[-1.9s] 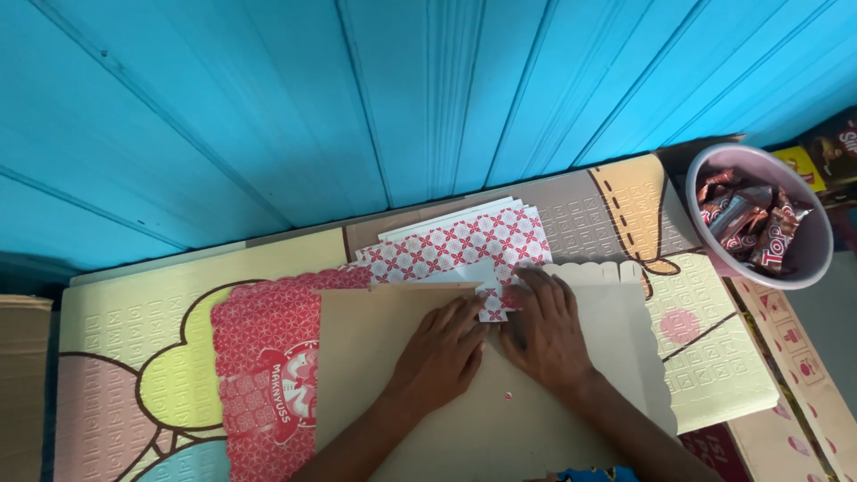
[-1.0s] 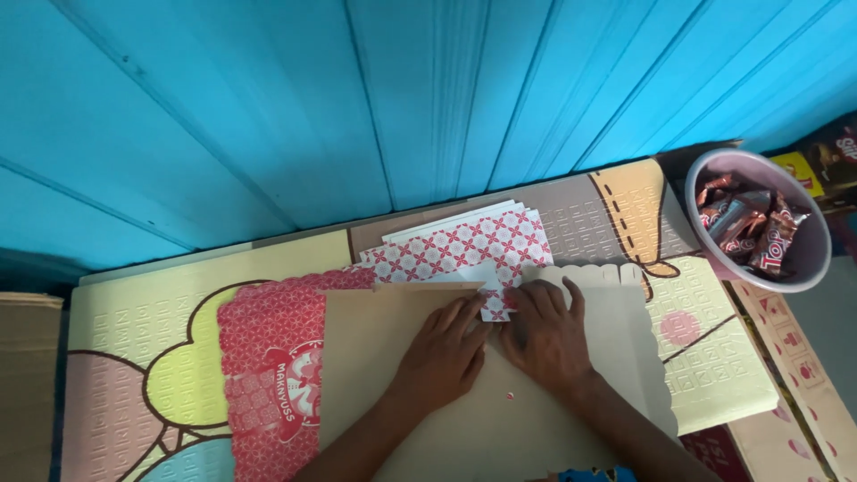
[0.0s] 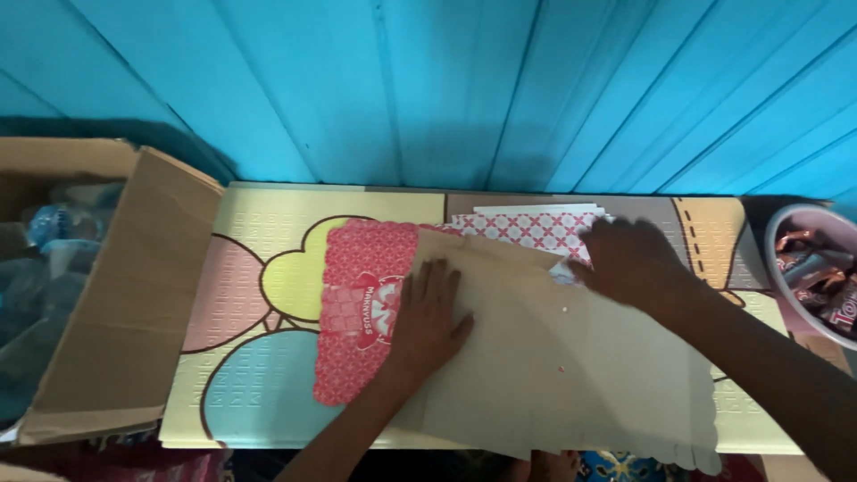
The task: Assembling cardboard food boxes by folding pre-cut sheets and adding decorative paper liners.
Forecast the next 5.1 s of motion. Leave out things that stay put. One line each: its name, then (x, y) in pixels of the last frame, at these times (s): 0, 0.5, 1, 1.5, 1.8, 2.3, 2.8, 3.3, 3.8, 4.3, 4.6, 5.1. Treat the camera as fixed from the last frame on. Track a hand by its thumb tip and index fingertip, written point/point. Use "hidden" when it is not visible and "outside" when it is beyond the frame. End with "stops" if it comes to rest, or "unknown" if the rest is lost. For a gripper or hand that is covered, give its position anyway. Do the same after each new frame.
pre-cut cardboard box sheet with pink patterned underside: (549, 345) (545, 348) (551, 352) (551, 350) (551, 347) (552, 352) (552, 352) (554, 351) (552, 351) (552, 358) (516, 363) (425, 372)
left hand: (469, 315)/(457, 275) (471, 320)/(455, 280) (473, 323)/(458, 276) (473, 321)/(458, 278) (469, 316)/(450, 276) (470, 318)/(450, 268) (471, 319)/(454, 269) (471, 318)/(456, 274) (457, 313)/(453, 285) (436, 365)/(434, 336) (417, 425)/(417, 396) (484, 476)/(485, 435)
right hand: (568, 262)/(588, 243) (509, 319)/(505, 292) (553, 335)/(550, 283) (549, 331)/(552, 276) (549, 335)/(547, 285) (541, 343)/(540, 286) (540, 340)/(539, 276) (562, 331)/(568, 261) (623, 298)/(618, 261) (612, 302)/(610, 290) (597, 306)/(590, 290) (504, 307)/(494, 291)

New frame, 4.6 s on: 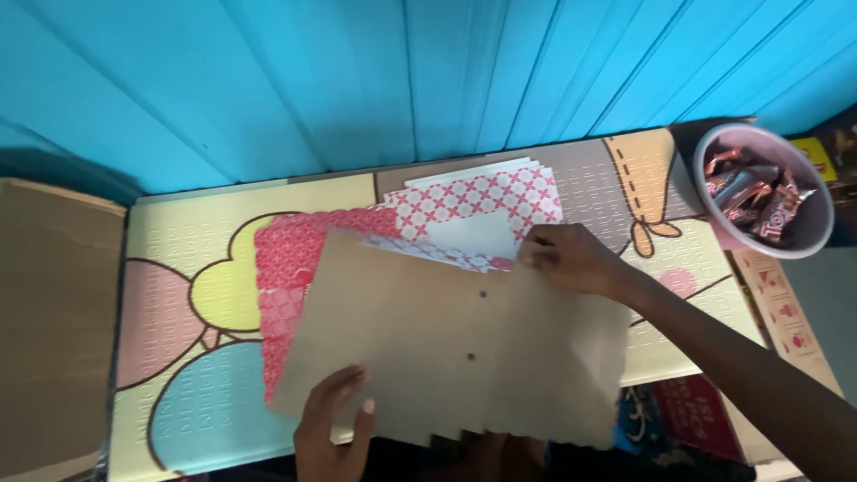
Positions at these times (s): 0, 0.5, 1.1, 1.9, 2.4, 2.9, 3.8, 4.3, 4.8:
pre-cut cardboard box sheet with pink patterned underside: (463, 332) (373, 357) (365, 357) (370, 349) stops
left hand: (371, 410)/(367, 382) (440, 446)/(435, 408) (463, 358)/(446, 320) (461, 331)/(442, 290) (471, 334)/(451, 293) (473, 333)/(457, 293) (486, 339)/(472, 292) (488, 342)/(480, 295) (495, 341)/(489, 293)
right hand: (536, 262)/(530, 248) (446, 279)/(435, 264) (471, 279)/(460, 269) (457, 268)/(446, 261) (457, 273)/(455, 273) (471, 281)/(471, 284) (515, 279)/(505, 280) (508, 288)/(484, 276) (505, 288)/(496, 286)

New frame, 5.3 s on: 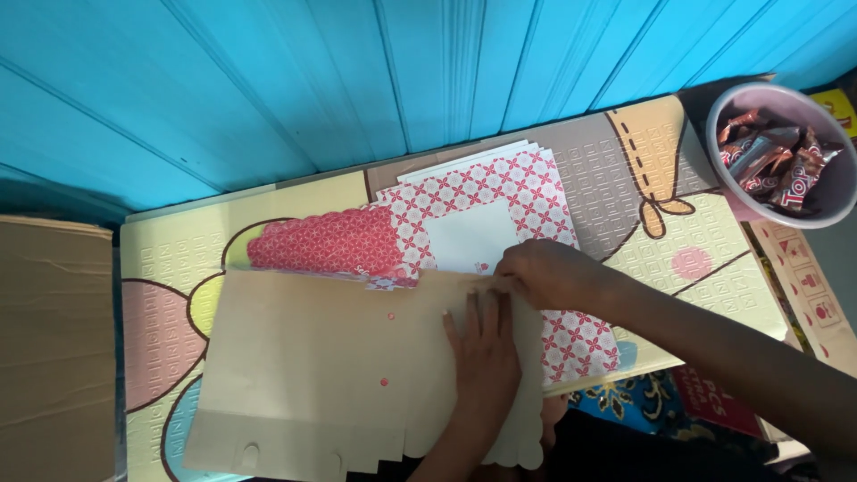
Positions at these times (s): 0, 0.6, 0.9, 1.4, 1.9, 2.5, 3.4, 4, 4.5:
left hand: (509, 342)/(499, 295) (507, 343)/(504, 293) (506, 342)/(504, 292) (498, 344)/(484, 297) (491, 343)/(471, 298) (493, 336)/(458, 297) (496, 335)/(456, 294) (496, 336)/(461, 295) (493, 337)/(465, 295)
right hand: (515, 285)/(506, 285) (528, 283)/(507, 278) (521, 289)/(513, 289) (495, 289)/(492, 286) (483, 286)/(477, 285) (466, 289)/(465, 285) (469, 290)/(454, 288) (473, 284)/(474, 289) (482, 290)/(478, 292)

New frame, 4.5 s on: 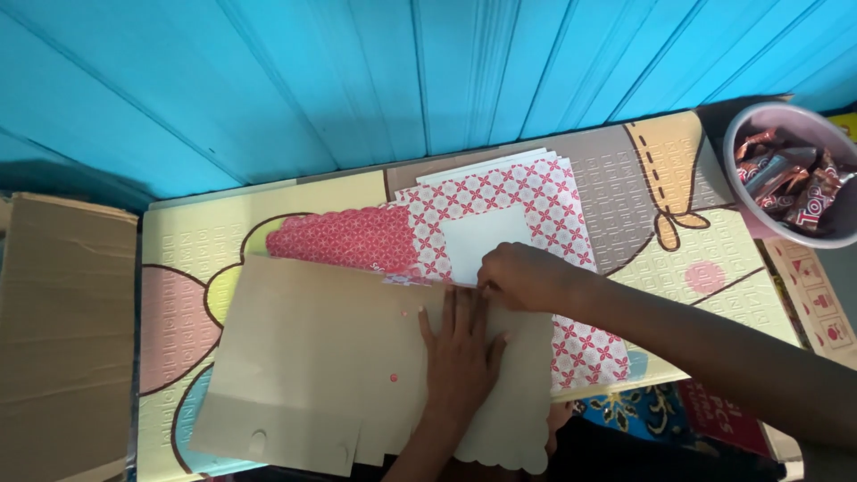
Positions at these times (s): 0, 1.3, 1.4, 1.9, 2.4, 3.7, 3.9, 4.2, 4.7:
pre-cut cardboard box sheet with pink patterned underside: (386, 356) (385, 354) (385, 354) (385, 355) (384, 354) (388, 359) (408, 348) (480, 323) (455, 297)
left hand: (505, 336)/(479, 293) (527, 340)/(502, 299) (528, 341)/(504, 301) (537, 348)/(518, 302) (545, 347)/(526, 302) (558, 419)/(539, 351) (546, 445)/(549, 406) outside/(488, 471) (335, 384)/(345, 366)
right hand: (496, 289)/(492, 291) (513, 288)/(514, 292) (516, 281)/(515, 287) (516, 287)/(518, 293) (521, 284)/(520, 286) (468, 288)/(456, 287) (508, 312)/(506, 316) (607, 379)/(593, 388) (509, 400)/(496, 386)

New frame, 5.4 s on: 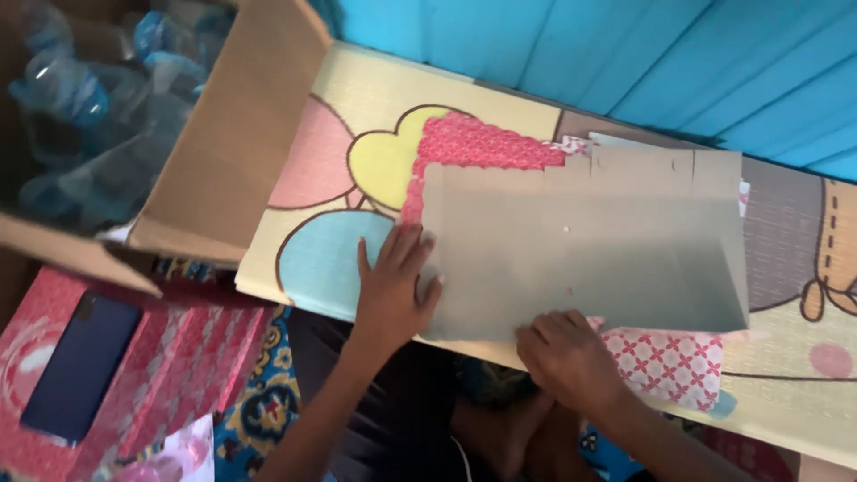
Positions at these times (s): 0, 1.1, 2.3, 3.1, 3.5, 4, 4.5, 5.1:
pre-cut cardboard box sheet with pink patterned underside: (576, 249) (664, 234) (658, 230) (659, 232) stops
left hand: (439, 284)/(434, 241) (505, 270)/(534, 222) (503, 267)/(533, 221) (504, 276)/(534, 220) (506, 278)/(533, 222) (509, 276)/(535, 222) (514, 277)/(536, 222) (519, 274)/(538, 224)
right hand: (515, 344)/(528, 347) (532, 291)/(534, 282) (522, 278)/(522, 272) (533, 291)/(527, 279) (538, 296)/(535, 287) (540, 297)/(544, 288) (545, 305)/(550, 293) (557, 306)/(561, 298)

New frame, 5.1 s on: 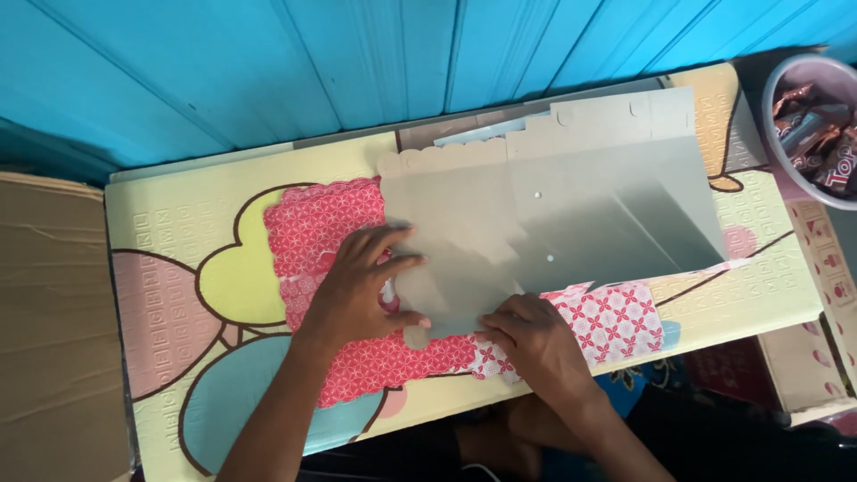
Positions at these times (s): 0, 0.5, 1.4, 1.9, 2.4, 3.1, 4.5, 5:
left hand: (431, 325)/(424, 263) (432, 322)/(426, 263) (430, 320)/(423, 265) (428, 319)/(421, 266) (425, 316)/(416, 266) (415, 313)/(408, 270) (420, 310)/(410, 268) (420, 306)/(411, 267)
right hand: (486, 334)/(487, 322) (502, 330)/(499, 317) (523, 330)/(519, 311) (517, 329)/(513, 318) (496, 331)/(496, 320) (470, 345)/(467, 330) (446, 344)/(440, 334) (434, 346)/(429, 335)

